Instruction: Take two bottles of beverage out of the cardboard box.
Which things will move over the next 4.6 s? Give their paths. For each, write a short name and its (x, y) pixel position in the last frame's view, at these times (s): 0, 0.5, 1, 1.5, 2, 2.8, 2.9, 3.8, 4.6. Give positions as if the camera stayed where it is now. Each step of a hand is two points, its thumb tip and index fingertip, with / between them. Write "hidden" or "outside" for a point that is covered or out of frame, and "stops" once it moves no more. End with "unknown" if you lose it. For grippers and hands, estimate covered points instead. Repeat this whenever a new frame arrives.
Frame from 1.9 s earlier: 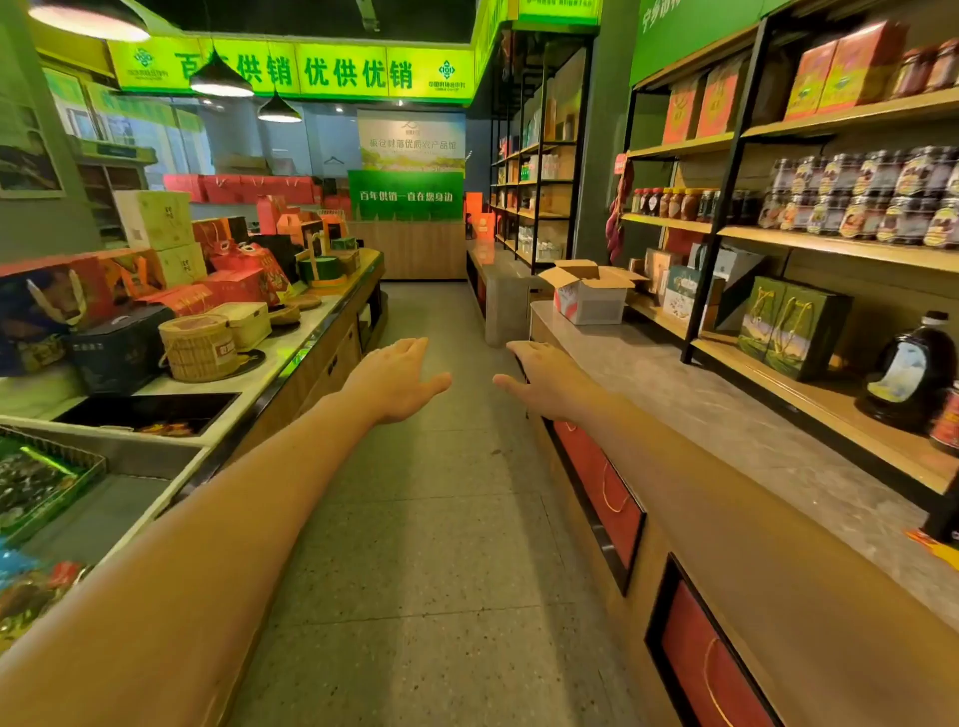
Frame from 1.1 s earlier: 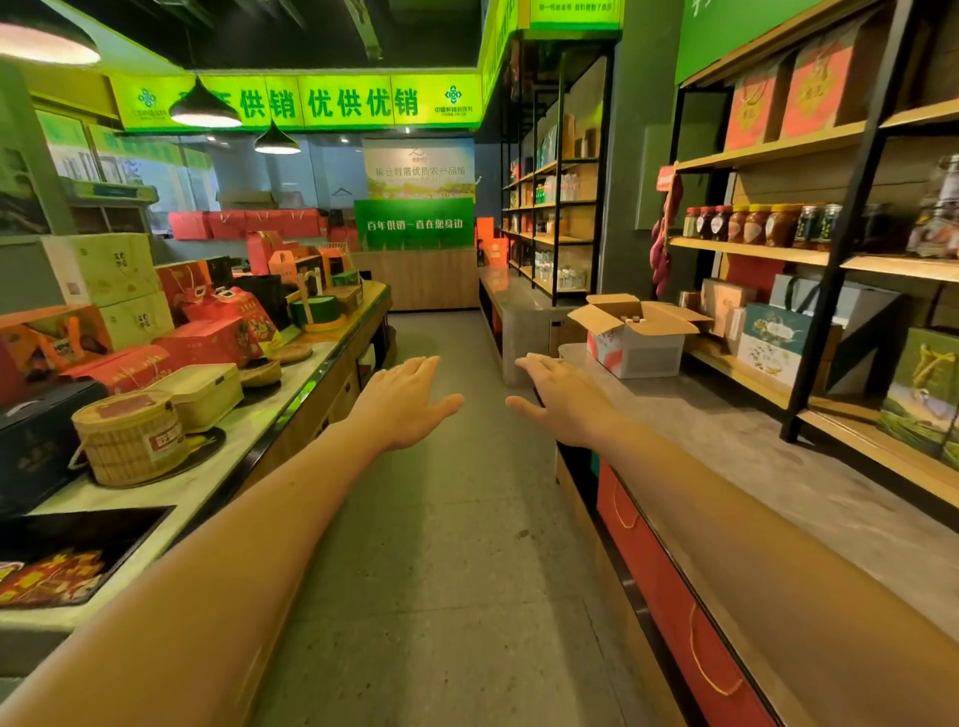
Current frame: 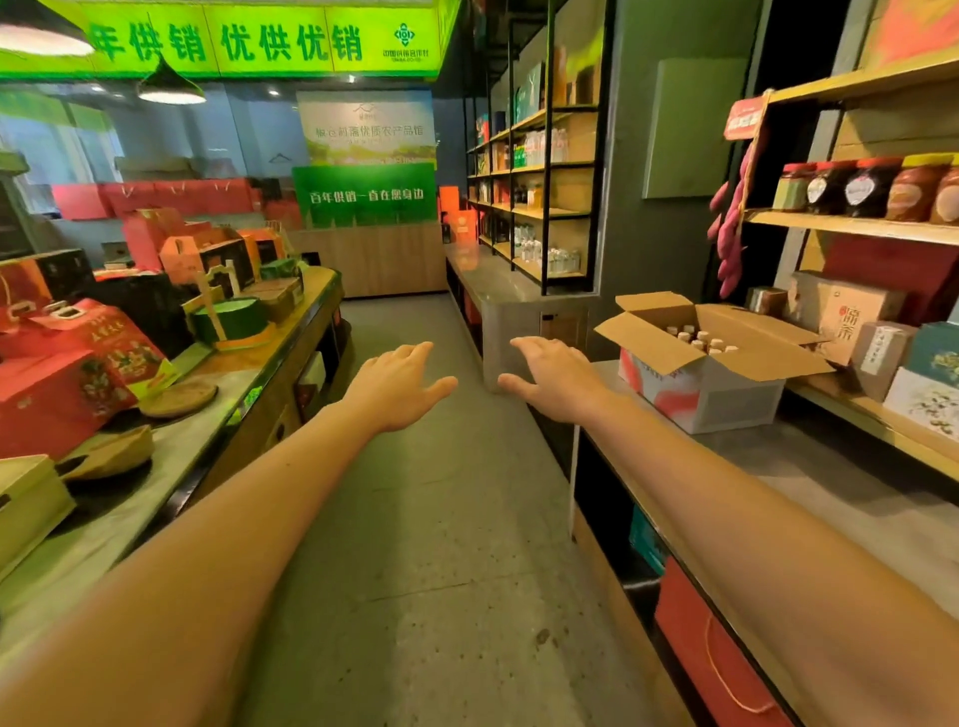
Nescafe coffee bottle: hidden hidden hidden hidden (700, 344) (700, 344) (700, 344) (699, 348) (685, 263)
Nescafe coffee bottle: hidden hidden hidden hidden (711, 349) (711, 349) (711, 349) (710, 357) (700, 265)
left hand: (457, 372)/(430, 332) (488, 292)/(469, 273) (528, 267)/(520, 253) (612, 270)/(616, 259) (683, 288)/(692, 279) (702, 333)/(711, 326) (704, 337)/(711, 331) (702, 350)/(706, 350) (697, 255)/(704, 253)
right hand: (499, 371)/(512, 333) (510, 288)/(517, 268) (544, 269)/(554, 256) (626, 275)/(642, 265) (691, 298)/(711, 293) (705, 337)/(728, 339) (707, 341)/(728, 346) (702, 355)/(718, 359) (706, 257)/(716, 255)

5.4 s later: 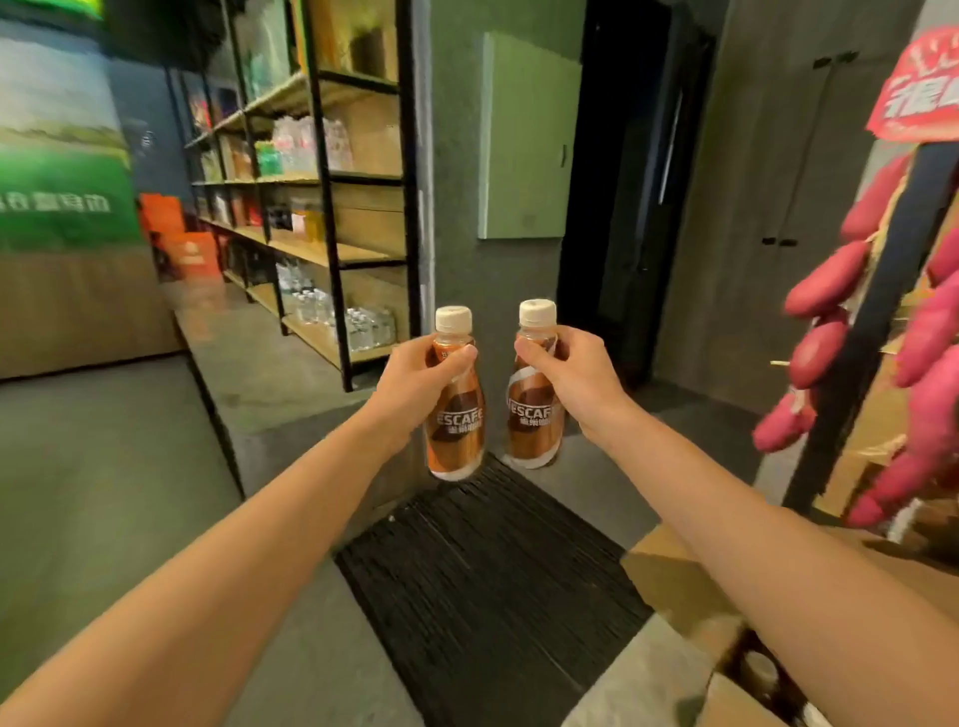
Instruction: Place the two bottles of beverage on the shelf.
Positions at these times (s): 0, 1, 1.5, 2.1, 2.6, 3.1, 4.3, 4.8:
Nescafe coffee bottle: (454, 399) outside outside (26, 239) (143, 236) (226, 229) (287, 227) (304, 232)
Nescafe coffee bottle: (535, 388) outside outside (75, 239) (174, 236) (245, 230) (294, 229) (310, 234)
left hand: (451, 346)/(454, 350) outside outside (30, 219)/(36, 221) (147, 217)/(154, 219) (228, 215)/(236, 216) (287, 228)/(298, 224) (298, 243)/(308, 242)
right hand: (496, 341)/(498, 343) outside outside (62, 217)/(70, 218) (165, 217)/(173, 219) (239, 215)/(245, 217) (286, 228)/(301, 225) (298, 245)/(314, 249)

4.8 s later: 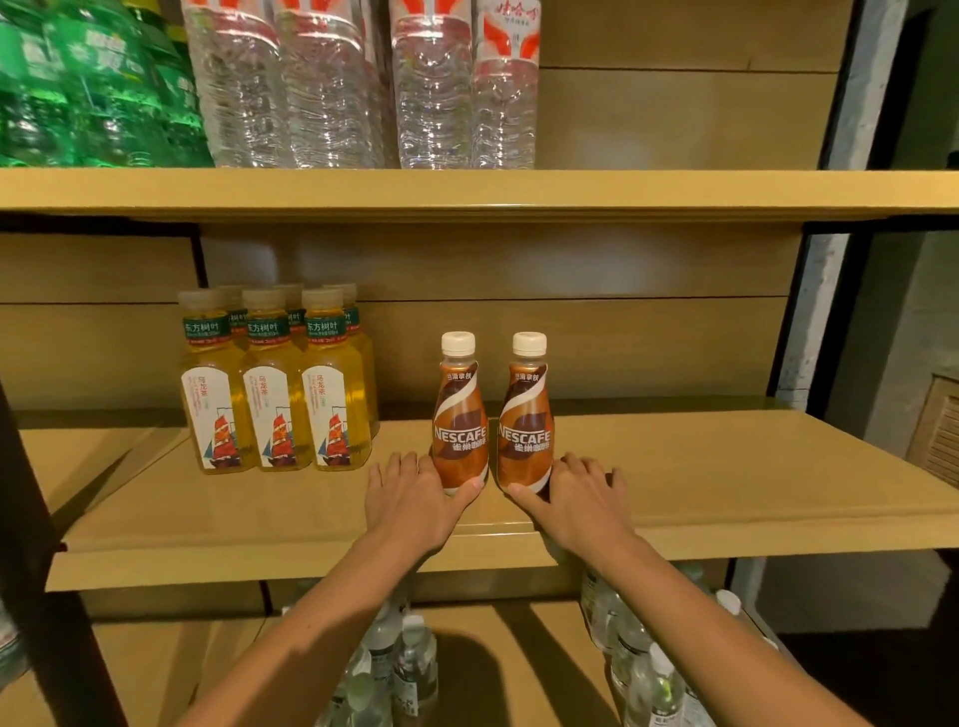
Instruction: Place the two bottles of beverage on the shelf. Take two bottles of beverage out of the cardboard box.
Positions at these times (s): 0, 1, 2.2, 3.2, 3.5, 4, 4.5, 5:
Nescafe coffee bottle: (460, 418) (458, 390) hidden hidden hidden hidden hidden hidden
Nescafe coffee bottle: (526, 418) (508, 387) stops
left hand: (480, 472)/(433, 448) (473, 437)/(421, 403) unknown
right hand: (506, 480)/(543, 465) (507, 448)/(545, 414) unknown

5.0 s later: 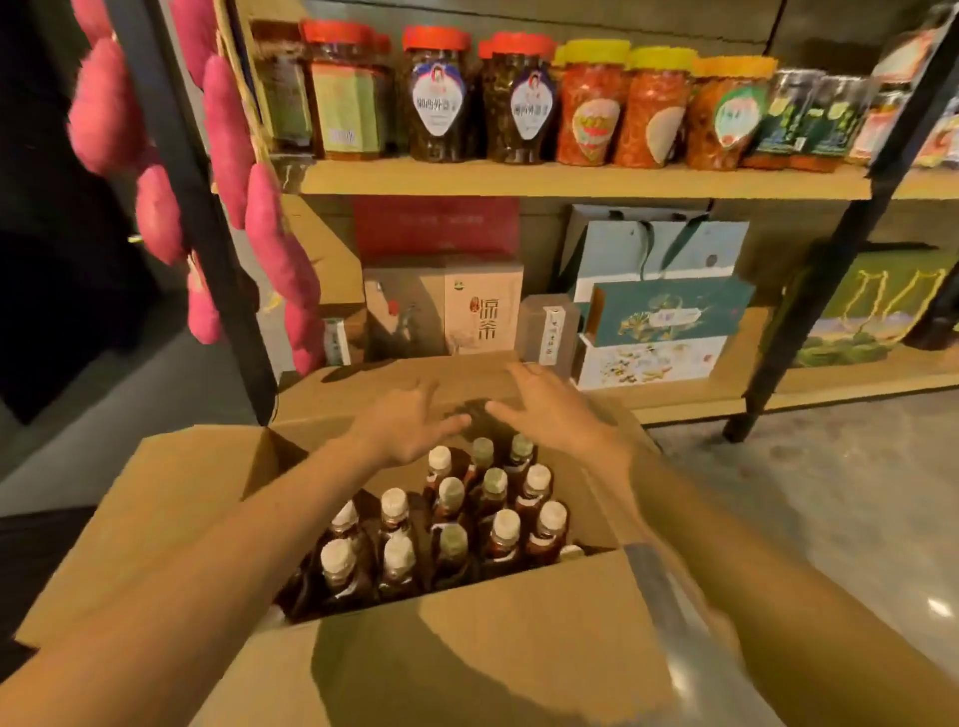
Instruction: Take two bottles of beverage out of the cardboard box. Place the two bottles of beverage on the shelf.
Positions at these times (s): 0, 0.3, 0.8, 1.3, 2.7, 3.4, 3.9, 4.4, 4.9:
Nescafe coffee bottle: (439, 477) (439, 477) (441, 466) (438, 478) (285, 324) hidden hidden hidden hidden
Nescafe coffee bottle: (479, 465) (479, 465) (479, 462) (476, 470) (363, 287) hidden hidden hidden hidden
left hand: (468, 412)/(433, 376) (452, 459)/(422, 424) (456, 463)/(434, 453) (452, 483)/(431, 476) (271, 263)/(272, 250) unknown
right hand: (483, 403)/(496, 369) (472, 447)/(485, 423) (469, 467)/(474, 456) (465, 480)/(475, 463) (313, 242)/(312, 232) unknown

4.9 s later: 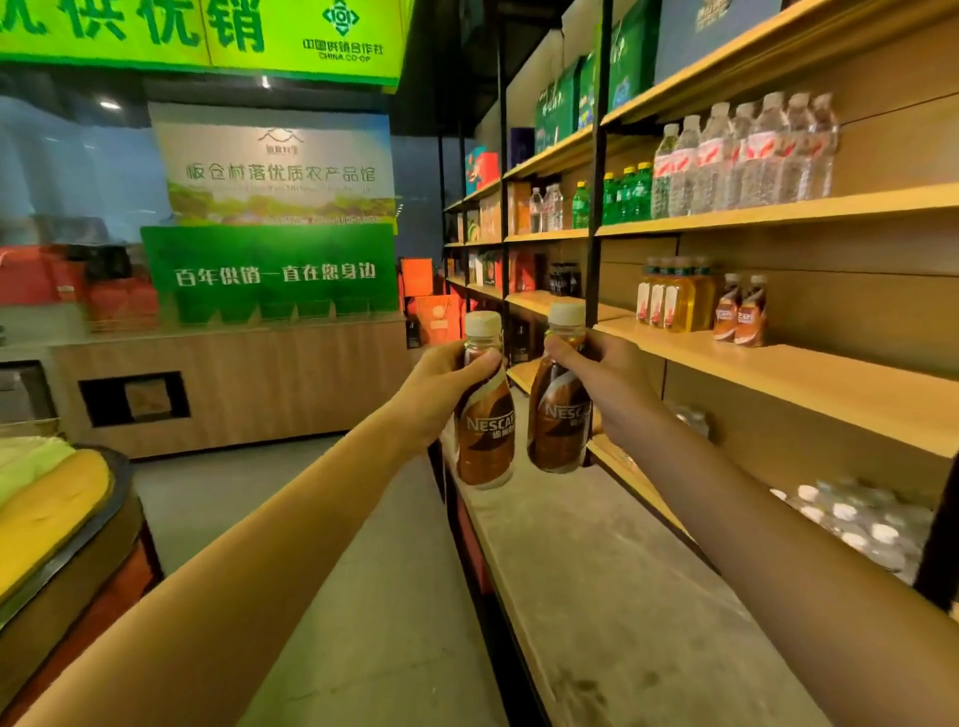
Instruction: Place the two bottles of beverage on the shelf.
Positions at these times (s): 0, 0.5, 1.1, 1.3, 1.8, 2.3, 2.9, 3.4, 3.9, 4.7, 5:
Nescafe coffee bottle: (484, 405) (559, 353) (642, 320) (659, 313) (683, 308) (691, 310) (712, 314) (722, 313) (680, 295) hidden hidden
Nescafe coffee bottle: (560, 393) (615, 345) (676, 316) (683, 312) (691, 307) (703, 310) (726, 315) (738, 315) (693, 298) hidden hidden
left hand: (496, 356)/(502, 359) (571, 318)/(576, 319) (654, 297)/(661, 300) (673, 294)/(683, 296) (703, 294)/(713, 297) (690, 336)/(700, 330) (710, 341)/(716, 334) (719, 341)/(725, 335) (685, 330)/(703, 310) outside unknown
right hand: (549, 335)/(550, 333) (602, 303)/(608, 306) (674, 289)/(680, 290) (691, 289)/(699, 290) (712, 293)/(719, 294) (703, 338)/(730, 343) (721, 343)/(757, 349) (729, 344)/(771, 346) (713, 338)/(755, 327) outside unknown

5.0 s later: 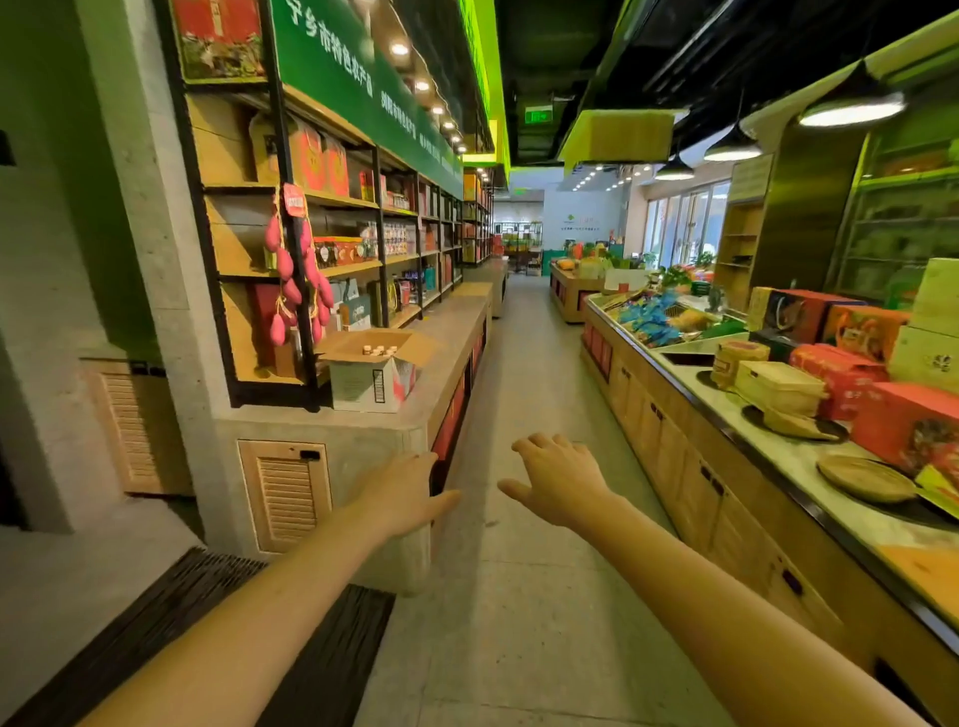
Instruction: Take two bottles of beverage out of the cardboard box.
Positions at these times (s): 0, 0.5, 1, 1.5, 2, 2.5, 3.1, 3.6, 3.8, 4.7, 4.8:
Nescafe coffee bottle: hidden hidden hidden hidden hidden (369, 362) (365, 379) (364, 377) (365, 367) (377, 294) (388, 291)
Nescafe coffee bottle: hidden hidden hidden hidden (364, 370) (364, 370) (365, 372) (364, 370) (363, 367) (375, 292) (385, 288)
left hand: (466, 488)/(443, 447) (448, 364)/(431, 358) (442, 328)/(430, 325) (399, 328)/(383, 323) (370, 341)/(351, 337) (367, 354)/(348, 354) (369, 377)/(358, 381) (364, 375)/(354, 380) (364, 366)/(355, 367) (368, 288)/(364, 289) (377, 283)/(374, 285)
right hand: (495, 477)/(516, 444) (467, 371)/(481, 356) (450, 327)/(456, 316) (408, 320)/(407, 313) (374, 330)/(367, 326) (364, 354)/(352, 351) (366, 372)/(354, 374) (362, 370)/(353, 372) (361, 367)/(351, 368) (368, 288)/(364, 287) (377, 283)/(375, 282)

